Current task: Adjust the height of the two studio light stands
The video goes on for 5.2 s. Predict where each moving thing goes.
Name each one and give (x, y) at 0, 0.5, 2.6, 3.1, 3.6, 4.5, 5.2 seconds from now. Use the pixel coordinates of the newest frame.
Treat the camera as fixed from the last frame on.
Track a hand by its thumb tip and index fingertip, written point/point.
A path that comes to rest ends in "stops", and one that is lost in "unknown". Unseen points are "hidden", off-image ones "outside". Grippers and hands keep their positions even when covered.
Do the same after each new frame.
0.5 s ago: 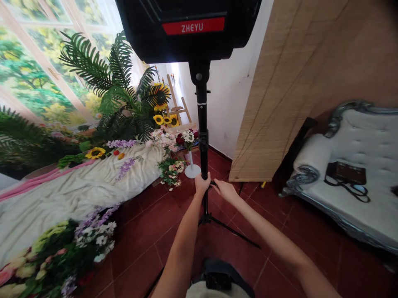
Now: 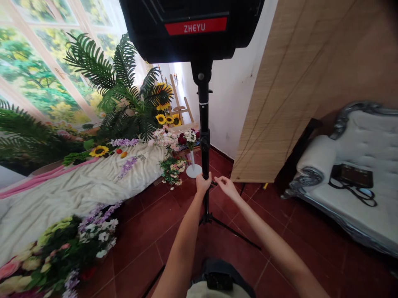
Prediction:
black light stand with ZHEYU studio light: (204, 108) (203, 105) (205, 147) stops
right hand: (215, 177)/(216, 182) (193, 148)/(200, 135) (201, 175)/(204, 167) (202, 175)/(204, 167) (212, 180)/(214, 171) (218, 190)/(215, 182) (218, 182)/(218, 189)

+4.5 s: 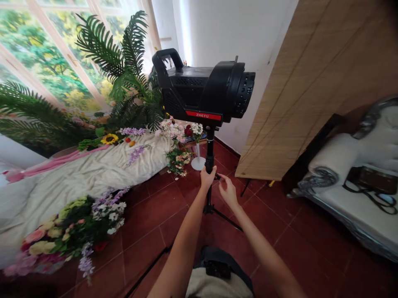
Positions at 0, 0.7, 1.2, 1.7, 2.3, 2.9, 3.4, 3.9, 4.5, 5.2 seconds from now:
left hand: (216, 166)/(214, 169) (216, 167)/(214, 171) (216, 167)/(214, 169) (216, 167)/(214, 169) (217, 167)/(214, 170) (206, 191)/(204, 190) outside outside outside outside
right hand: (221, 182)/(219, 175) (221, 175)/(221, 181) (221, 175)/(218, 180) (220, 180)/(221, 175) (220, 176)/(220, 181) (220, 176)/(221, 182) (171, 231)/(174, 229) outside outside unknown

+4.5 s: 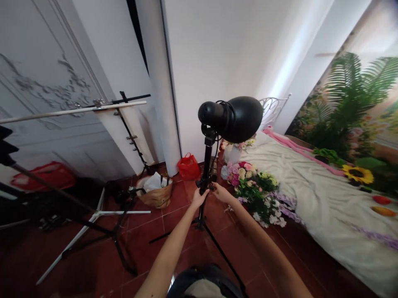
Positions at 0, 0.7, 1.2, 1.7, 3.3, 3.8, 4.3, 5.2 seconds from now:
black light stand with dome reflector lamp: (209, 148) (208, 149) (208, 149) (207, 150) (208, 149) (208, 147) (209, 141) (219, 75)
left hand: (209, 190)/(207, 187) (210, 190)/(207, 189) (210, 190)/(208, 189) (210, 190)/(208, 188) (210, 189)/(208, 188) (204, 187)/(204, 185) (207, 193)/(204, 184) (210, 181)/(208, 184)

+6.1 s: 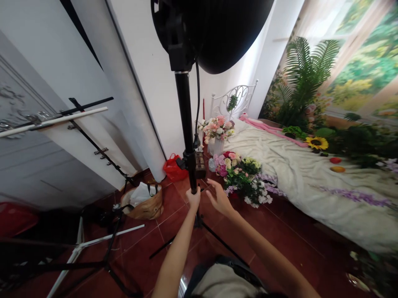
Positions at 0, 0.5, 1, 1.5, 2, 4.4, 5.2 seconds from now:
right hand: (208, 193)/(207, 183) (205, 196)/(201, 189) (202, 187)/(206, 187) (204, 190)/(201, 188) (205, 193)/(202, 188) unknown

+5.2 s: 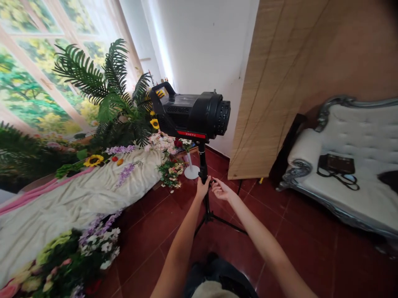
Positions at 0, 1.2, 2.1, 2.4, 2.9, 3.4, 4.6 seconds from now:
black light stand with ZHEYU studio light: (202, 151) (205, 151) (205, 153) (206, 139) (206, 109) (204, 99) (204, 100)
right hand: (214, 179)/(216, 183) (215, 193)/(213, 183) (194, 174)/(199, 169) (193, 165)/(198, 161) (189, 146)/(196, 143) (188, 142)/(194, 137) (213, 186)/(212, 179)

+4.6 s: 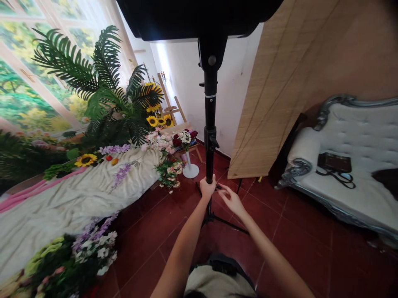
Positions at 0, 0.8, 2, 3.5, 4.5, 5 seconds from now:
black light stand with ZHEYU studio light: (210, 98) (210, 98) (204, 99) (213, 168) hidden hidden
left hand: (215, 176)/(215, 182) (215, 176)/(215, 182) (216, 176)/(215, 182) outside unknown
right hand: (220, 193)/(219, 184) (219, 191)/(221, 186) (220, 189)/(221, 191) outside outside unknown

